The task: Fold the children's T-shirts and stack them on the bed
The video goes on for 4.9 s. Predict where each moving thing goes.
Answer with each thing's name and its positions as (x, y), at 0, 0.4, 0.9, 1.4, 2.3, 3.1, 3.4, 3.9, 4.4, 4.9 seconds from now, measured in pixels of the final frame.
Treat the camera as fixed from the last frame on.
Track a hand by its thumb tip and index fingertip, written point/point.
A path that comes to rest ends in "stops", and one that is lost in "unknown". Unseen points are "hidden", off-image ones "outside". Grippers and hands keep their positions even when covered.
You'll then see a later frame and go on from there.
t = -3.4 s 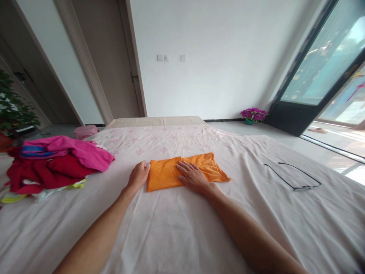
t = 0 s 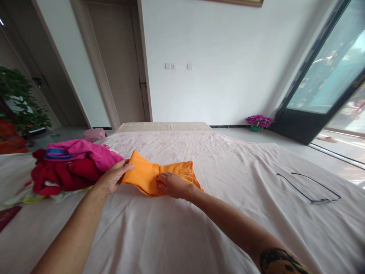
orange T-shirt: (160, 177) (174, 178) (181, 178) (181, 178) (180, 176) (180, 177) (179, 176) stops
left hand: (136, 167)/(135, 162) (170, 159)/(166, 154) (175, 163)/(175, 157) (181, 177)/(177, 167) (192, 189)/(195, 183) (183, 175)/(182, 175) (184, 177)/(184, 175) (197, 192)/(198, 186) (192, 186)/(192, 186) (196, 190)/(196, 186)
right hand: (159, 186)/(157, 185) (169, 173)/(165, 174) (186, 169)/(184, 167) (190, 173)/(189, 164) (198, 176)/(196, 168) (204, 189)/(198, 189) (196, 182)/(194, 183) (201, 170)/(197, 168) (192, 164)/(193, 163) (194, 168)/(190, 167)

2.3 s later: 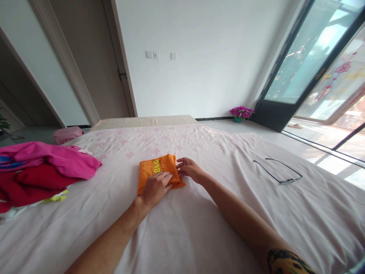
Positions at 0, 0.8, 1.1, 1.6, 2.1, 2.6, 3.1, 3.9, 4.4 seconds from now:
left hand: (173, 184)/(175, 178) (162, 171)/(162, 171) (164, 172)/(164, 171) (177, 187)/(178, 181) (173, 182)/(172, 181) (176, 185)/(176, 181) (173, 184)/(175, 187) (158, 191)/(161, 177) (156, 193)/(159, 179)
right hand: (179, 170)/(178, 162) (184, 183)/(178, 183) (178, 177)/(176, 177) (183, 164)/(179, 162) (174, 159)/(176, 157) (176, 162)/(172, 162) (162, 167)/(160, 160) (167, 167)/(169, 159) (168, 163)/(173, 166)

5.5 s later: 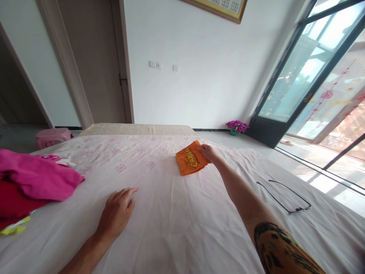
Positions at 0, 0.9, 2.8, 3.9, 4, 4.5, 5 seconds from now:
pink printed T-shirt: (39, 174) (39, 174) (25, 170) (121, 186) stops
left hand: (132, 198)/(138, 190) (134, 197)/(140, 194) (39, 178)/(40, 170) (102, 194)/(112, 180) (102, 194)/(112, 180) (103, 194)/(113, 180) (100, 190)/(108, 182)
right hand: (198, 149)/(199, 151) (196, 150)/(198, 147) (176, 181)/(174, 174) (177, 181)/(175, 174) (177, 181)/(175, 174) (177, 181)/(175, 174) (167, 191)/(163, 187)

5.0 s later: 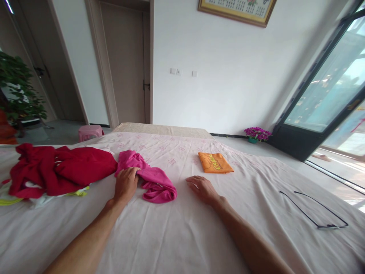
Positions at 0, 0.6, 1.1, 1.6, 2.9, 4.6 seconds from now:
pink printed T-shirt: (147, 176) (161, 179) (170, 187) (161, 184) (173, 191) (163, 133)
left hand: (136, 175)/(141, 170) (141, 174)/(144, 169) (146, 177)/(148, 171) (129, 167)/(127, 164) (149, 172)/(148, 164) (116, 105)/(115, 102)
right hand: (189, 184)/(185, 181) (190, 182)/(184, 173) (204, 181)/(195, 178) (186, 181)/(185, 184) (194, 173)/(189, 170) (220, 124)/(213, 115)

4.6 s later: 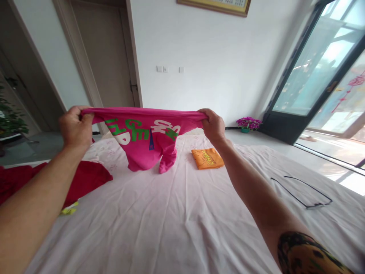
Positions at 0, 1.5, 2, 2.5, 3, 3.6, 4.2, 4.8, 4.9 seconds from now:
pink printed T-shirt: (147, 137) (153, 194) (152, 193) (153, 193) (149, 192) (151, 191) (150, 191) (148, 194) (148, 195)
pile of mostly red clothes: (63, 183) (63, 183) (63, 183) (63, 183) (25, 196) (44, 191) stops
left hand: (92, 113)/(92, 109) (127, 181)/(124, 172) (124, 180)/(124, 173) (125, 181)/(123, 174) (98, 186)/(104, 180) (118, 194)/(120, 181) (124, 201)/(129, 193) (202, 223)/(206, 221) (199, 216)/(203, 219)
right hand: (205, 120)/(197, 113) (176, 173)/(177, 164) (201, 174)/(202, 173) (213, 186)/(211, 182) (188, 194)/(186, 180) (194, 192)/(192, 179) (206, 190)/(202, 180) (209, 190)/(205, 183) (210, 189)/(206, 185)

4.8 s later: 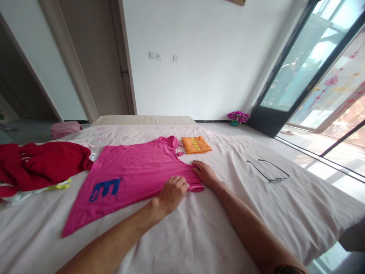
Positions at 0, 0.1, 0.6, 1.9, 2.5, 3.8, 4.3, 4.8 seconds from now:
pink printed T-shirt: (140, 174) (140, 173) (138, 174) (137, 173) (138, 174) (140, 172) (137, 176) (140, 166)
left hand: (185, 192)/(188, 191) (183, 187)/(186, 188) (185, 195)/(184, 195) (174, 185)/(181, 175) (179, 201)/(189, 199) (72, 223)/(86, 217) unknown
right hand: (194, 169)/(191, 164) (195, 168)/(192, 165) (198, 168)/(194, 165) (192, 173)/(192, 173) (200, 176)/(197, 175) (193, 183)/(182, 181) (195, 177)/(188, 179) (178, 154)/(181, 157)

